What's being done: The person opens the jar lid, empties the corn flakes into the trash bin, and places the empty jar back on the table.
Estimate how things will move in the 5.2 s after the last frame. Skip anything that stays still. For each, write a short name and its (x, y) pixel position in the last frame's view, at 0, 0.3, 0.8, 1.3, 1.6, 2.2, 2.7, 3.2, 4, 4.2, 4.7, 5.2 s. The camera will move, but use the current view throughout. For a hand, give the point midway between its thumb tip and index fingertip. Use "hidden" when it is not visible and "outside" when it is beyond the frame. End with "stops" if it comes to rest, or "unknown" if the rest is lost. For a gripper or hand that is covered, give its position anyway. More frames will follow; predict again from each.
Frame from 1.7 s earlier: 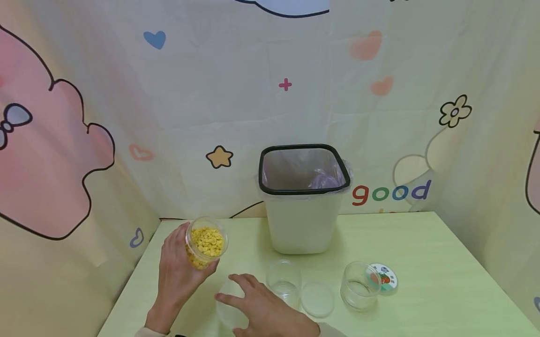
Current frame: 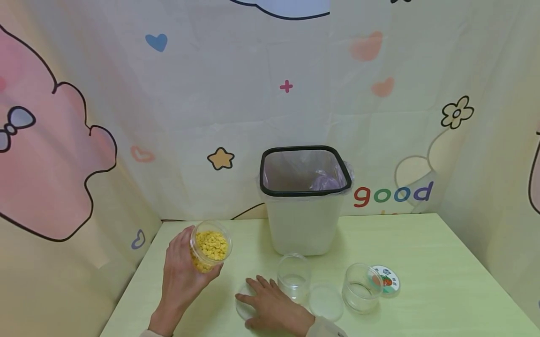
clear plastic jar: (210, 247) (209, 247) (210, 245) (213, 241) (218, 236) (231, 226) (239, 211) (246, 196) (250, 175) (254, 172) (261, 166) (266, 162)
yellow corn flakes: (211, 247) (211, 247) (211, 245) (215, 241) (220, 237) (232, 227) (241, 212) (247, 198) (250, 178) (254, 176) (262, 169) (266, 166)
left hand: (213, 242) (212, 242) (213, 240) (217, 235) (221, 232) (233, 223) (241, 208) (246, 194) (250, 175) (253, 173) (260, 166) (265, 163)
right hand: (244, 303) (241, 301) (236, 298) (243, 292) (251, 285) (279, 258) (306, 224) (323, 192) (331, 164) (331, 162) (335, 165) (337, 166)

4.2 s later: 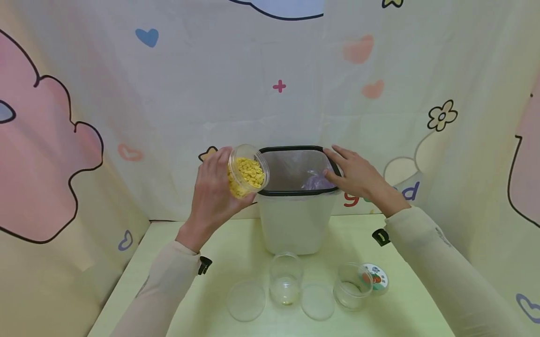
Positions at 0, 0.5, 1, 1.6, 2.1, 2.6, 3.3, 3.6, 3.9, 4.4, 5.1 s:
clear plastic jar: (247, 171) (254, 165) (260, 162) (267, 155) (271, 152) stops
yellow corn flakes: (247, 175) (255, 169) (260, 165) (268, 161) (272, 158) (274, 157) (279, 158) (281, 159) stops
left hand: (247, 172) (254, 165) (258, 162) (268, 156) (274, 153) (277, 152) (282, 153) stops

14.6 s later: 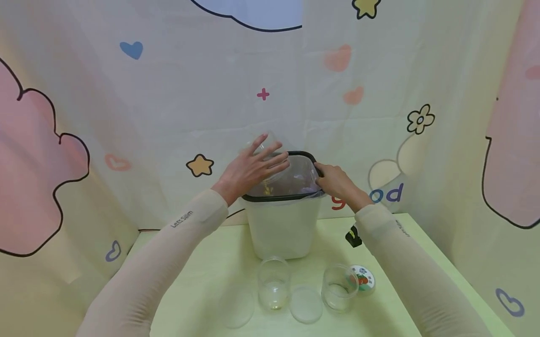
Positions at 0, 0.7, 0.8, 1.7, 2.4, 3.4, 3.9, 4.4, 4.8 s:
clear plastic jar: (267, 155) (268, 159) (268, 158) (267, 152) hidden (261, 155) (262, 153) (256, 153) (252, 155)

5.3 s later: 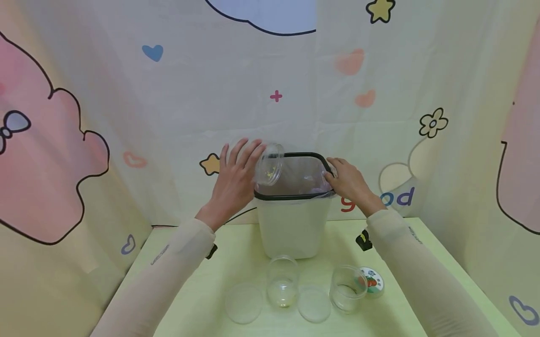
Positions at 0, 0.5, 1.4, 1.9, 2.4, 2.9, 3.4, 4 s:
clear plastic jar: (262, 163) (256, 169) (244, 183) (238, 192) (233, 204) (228, 216) (228, 227) (233, 240)
left hand: (261, 163) (253, 170) (242, 184) (238, 193) (235, 204) (230, 214) (230, 225) (234, 237)
right hand: (324, 166) (324, 164) (319, 173) (316, 191) (313, 214) (307, 239) (306, 257) (305, 275)

